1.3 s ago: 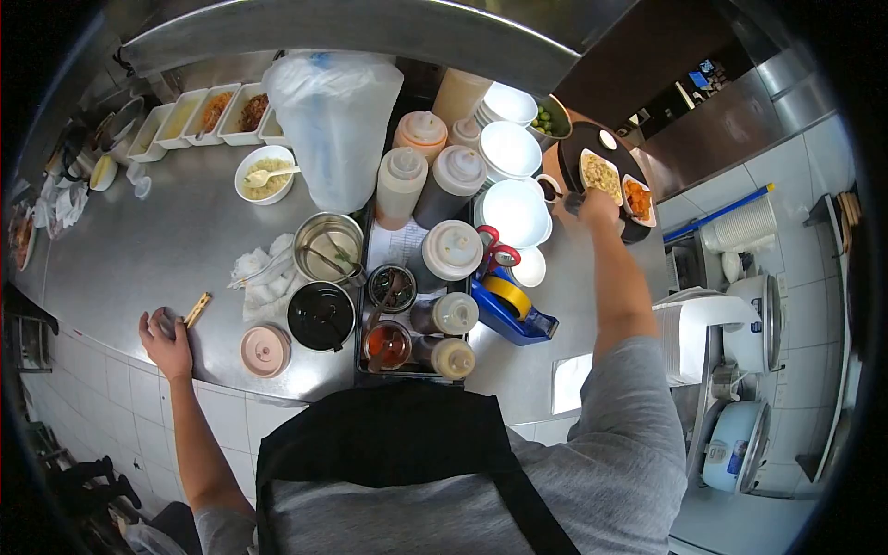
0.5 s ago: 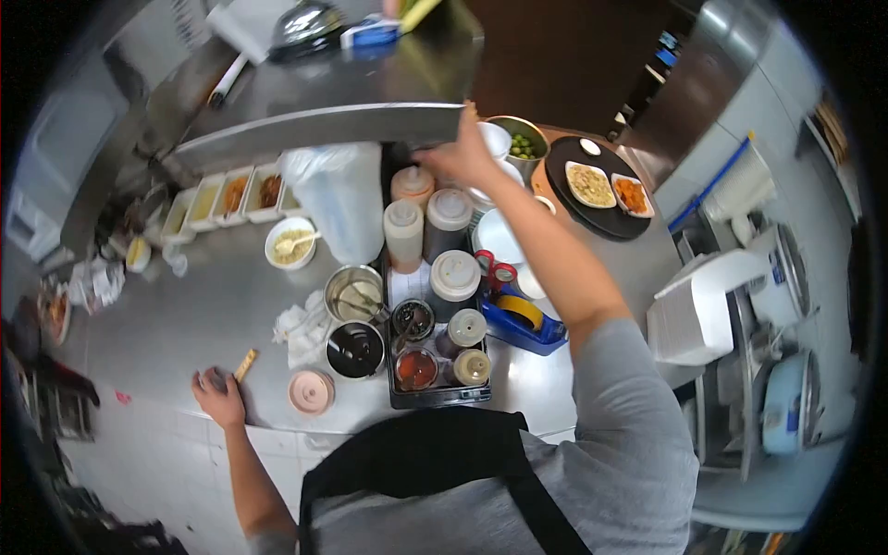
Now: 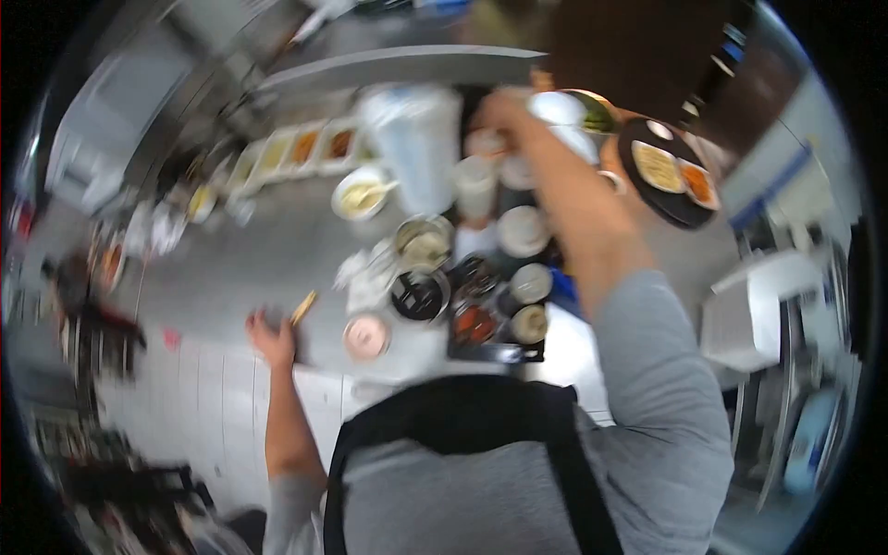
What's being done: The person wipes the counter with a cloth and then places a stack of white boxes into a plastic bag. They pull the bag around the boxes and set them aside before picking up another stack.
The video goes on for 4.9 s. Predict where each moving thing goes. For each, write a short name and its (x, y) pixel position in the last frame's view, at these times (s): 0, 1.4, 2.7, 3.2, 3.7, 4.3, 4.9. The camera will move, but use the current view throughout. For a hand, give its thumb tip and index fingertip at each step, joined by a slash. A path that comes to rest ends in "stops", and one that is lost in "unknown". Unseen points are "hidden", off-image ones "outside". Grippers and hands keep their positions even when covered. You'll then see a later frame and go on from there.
white cloth: (366, 275) (665, 275) (612, 179) (619, 198) (623, 290) (622, 300) (579, 344)
left hand: (283, 321)/(263, 310) (498, 408)/(503, 382) (514, 365)/(507, 318) (517, 384)/(499, 343) (489, 458)/(462, 438) (483, 473)/(456, 458) (390, 479)/(352, 467)
right hand: (462, 118)/(464, 114) (699, 283)/(696, 262) (621, 167)/(620, 168) (638, 200)/(632, 196) (640, 275)/(630, 267) (651, 298)/(635, 288) (636, 196)/(609, 166)

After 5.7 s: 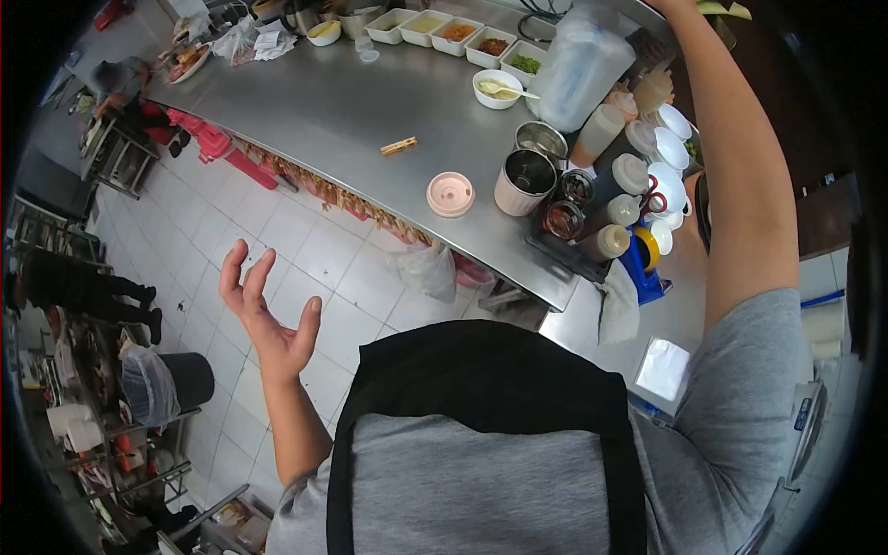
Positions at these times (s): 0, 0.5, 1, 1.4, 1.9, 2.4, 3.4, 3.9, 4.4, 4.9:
clear plastic sheets: (663, 368) (663, 368) (663, 368) (663, 368) (663, 368) (674, 392) (659, 395) (694, 424) (718, 447) (700, 463)
stack of white takeout boxes: (751, 373) (751, 373) (751, 373) (751, 373) (751, 373) (751, 373) (751, 373) (751, 373) (751, 373) (744, 400)

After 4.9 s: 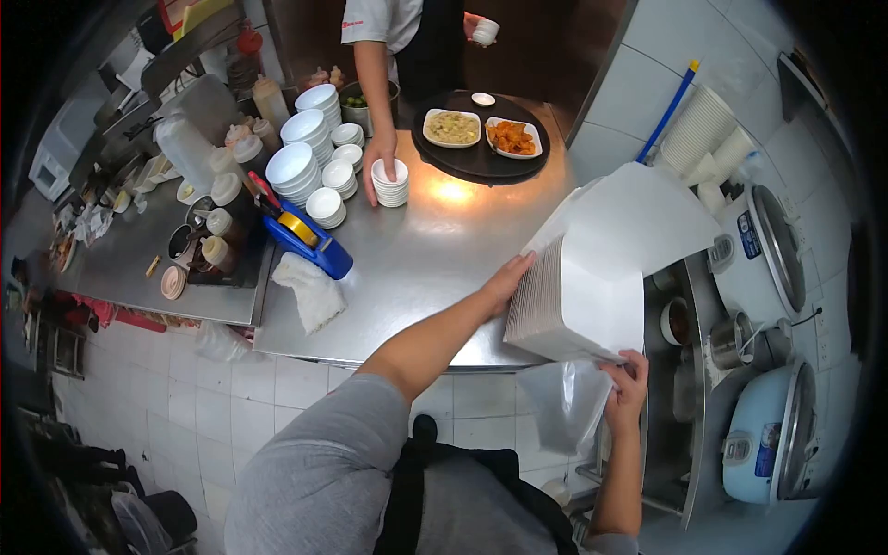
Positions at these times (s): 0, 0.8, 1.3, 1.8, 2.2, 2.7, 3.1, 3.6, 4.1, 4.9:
clear plastic sheets: (566, 402) (208, 428) (98, 344) (111, 260) (157, 231) stops
stack of white takeout boxes: (586, 284) (139, 385) (77, 286) (89, 262) (88, 261) (95, 247) stops
stack of small white sauce dishes: (390, 183) (390, 183) hidden hidden hidden hidden (360, 197) (379, 195) (346, 177) (386, 172)
left hand: (530, 253)/(539, 262) (140, 419)/(150, 398) (66, 310)/(74, 297) (75, 291)/(73, 280) (72, 288)/(69, 277) (71, 270)/(68, 266) (74, 271)/(69, 268) (73, 296)/(68, 293) (79, 281)/(74, 277) (79, 278)/(73, 275)
right hand: (609, 382)/(604, 370) (177, 408)/(158, 406) (92, 313)/(86, 311) (111, 230)/(112, 225) (159, 198)/(164, 197) (81, 207)/(73, 203) (331, 201)/(334, 178) (353, 207)/(365, 191) (322, 193)/(332, 174) (373, 186)/(380, 170)

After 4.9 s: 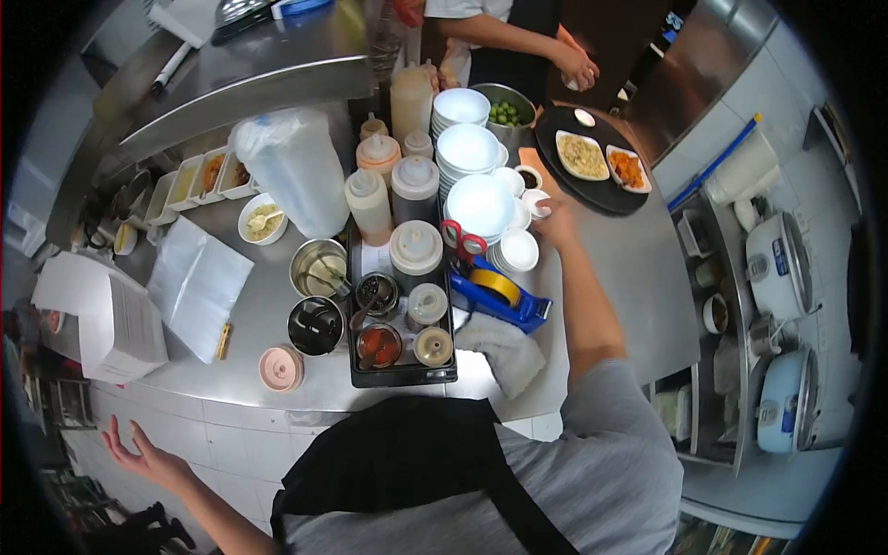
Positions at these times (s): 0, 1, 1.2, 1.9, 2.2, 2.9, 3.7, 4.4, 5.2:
clear plastic sheets: (197, 284) (197, 284) (197, 284) (197, 284) (197, 284) (197, 284) (197, 284) (186, 265) (210, 271)
pink metal tumbler: (318, 326) (318, 326) (318, 326) (318, 326) (318, 326) (318, 326) (318, 326) (288, 341) (86, 397)
left hand: (129, 423)/(113, 416) (136, 423)/(120, 416) (135, 422)/(120, 416) (160, 442)/(157, 452) (143, 403)/(117, 406) (115, 361)/(100, 353) (199, 377)/(184, 354) (192, 288)/(192, 286) (199, 356)/(188, 344)
right hand: (535, 224)/(540, 206) (566, 167)/(547, 189) (564, 161)/(545, 181) (649, 236)/(633, 245) (677, 280)/(667, 281) (206, 386)/(194, 372) (269, 417)/(256, 398) (273, 372)/(264, 333) unknown

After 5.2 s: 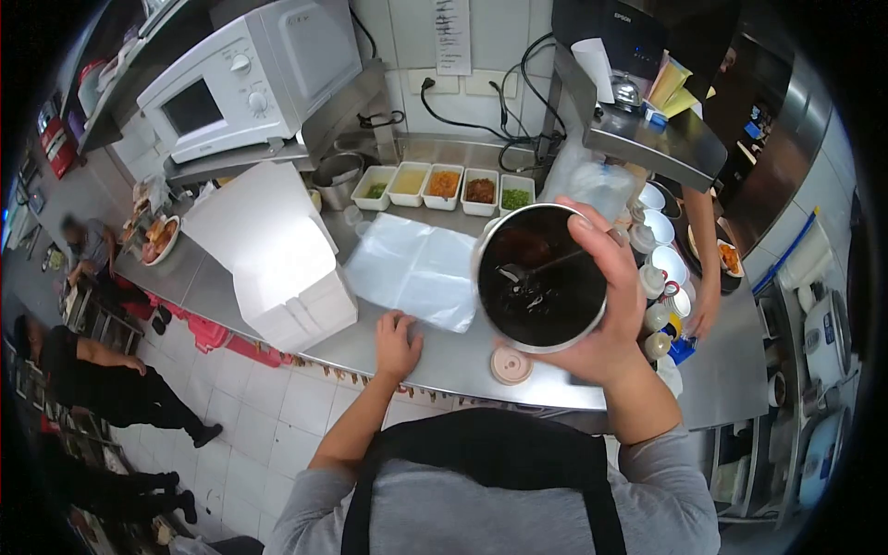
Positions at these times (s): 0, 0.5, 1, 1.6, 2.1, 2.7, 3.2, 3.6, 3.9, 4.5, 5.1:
pink metal tumbler: (542, 279) (496, 401) (484, 418) (485, 447) (455, 477) (485, 458) (478, 352) (567, 325) stops
right hand: (514, 325)/(569, 225) outside/(589, 244) unknown

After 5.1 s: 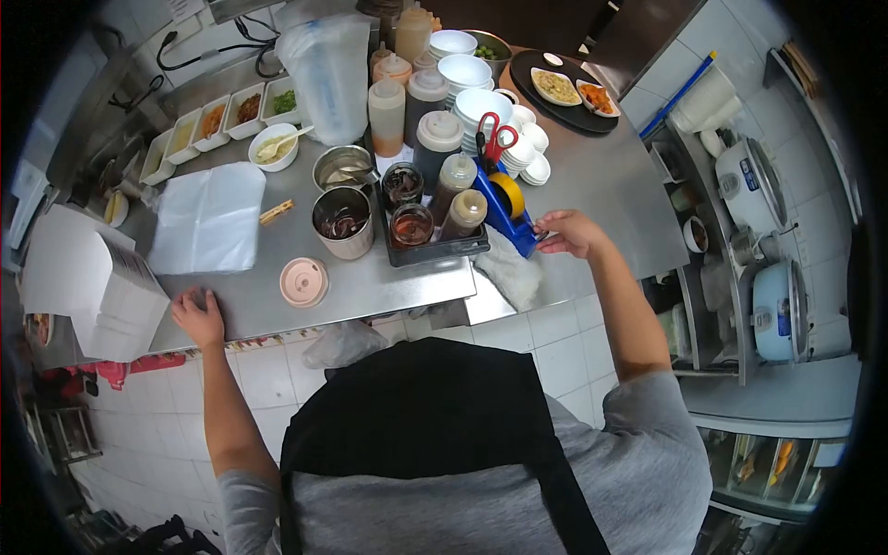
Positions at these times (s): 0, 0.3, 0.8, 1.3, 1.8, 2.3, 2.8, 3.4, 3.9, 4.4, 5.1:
blue tape dispenser: (506, 208) (511, 231) (511, 231) (511, 231) (511, 231) (511, 231) (511, 231) (511, 231) (511, 231) (511, 231) hidden
piece of clear tape: hidden (545, 243) (417, 264) (173, 317) (95, 356) (59, 381) (63, 382) (87, 315) hidden hidden hidden
left hand: (206, 293)/(192, 289) (206, 292)/(192, 288) (223, 301)/(203, 292) (175, 341)/(129, 321) (74, 372)/(71, 374) (58, 389)/(53, 379) (65, 388)/(57, 384) (57, 347)/(56, 334) (94, 320)/(100, 312) (82, 304)/(76, 299) (162, 309)/(159, 301)
right hand: (539, 222)/(536, 227) (555, 243)/(550, 246) (560, 237)/(560, 234) (172, 305)/(172, 297) (116, 334)/(103, 319) (69, 378)/(52, 372) (57, 376)/(48, 349) (84, 311)/(88, 307) (92, 280)/(99, 269) (207, 238)/(208, 205) (192, 200)/(198, 200)

